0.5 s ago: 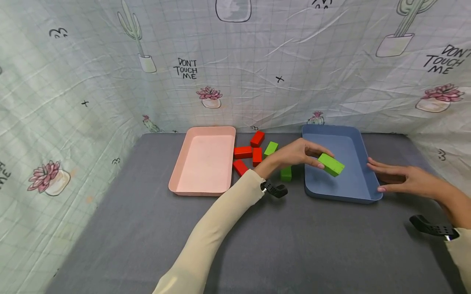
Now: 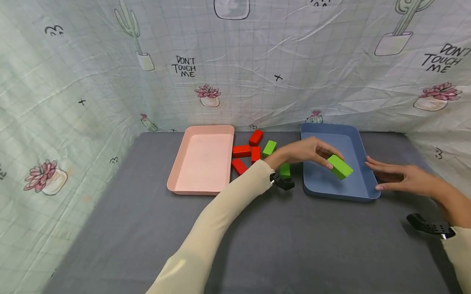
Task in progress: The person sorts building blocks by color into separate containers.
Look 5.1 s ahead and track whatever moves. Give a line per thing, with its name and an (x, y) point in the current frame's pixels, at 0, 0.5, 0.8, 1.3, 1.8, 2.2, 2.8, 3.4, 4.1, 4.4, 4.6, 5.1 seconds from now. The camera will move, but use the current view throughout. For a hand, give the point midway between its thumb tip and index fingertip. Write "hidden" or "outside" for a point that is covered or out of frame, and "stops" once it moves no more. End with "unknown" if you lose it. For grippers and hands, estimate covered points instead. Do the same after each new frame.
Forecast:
green rectangular block: (339, 167) (345, 166) (344, 166) (348, 168) (350, 169) (348, 170) (346, 175) stops
left hand: (337, 165) (342, 163) (342, 164) (344, 164) (347, 166) (346, 166) (345, 171) (345, 171) (350, 172) (350, 175) (345, 176) (330, 174)

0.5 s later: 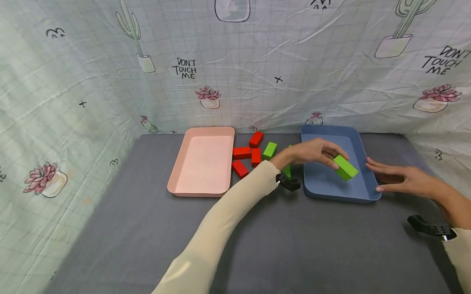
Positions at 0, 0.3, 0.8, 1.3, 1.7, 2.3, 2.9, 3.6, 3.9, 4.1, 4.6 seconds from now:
green rectangular block: (345, 167) (344, 168) (348, 169) (350, 170) (349, 172) (346, 176) stops
left hand: (343, 164) (342, 165) (345, 165) (347, 167) (347, 168) (345, 172) (345, 172) (351, 173) (350, 177) (346, 177) (330, 175)

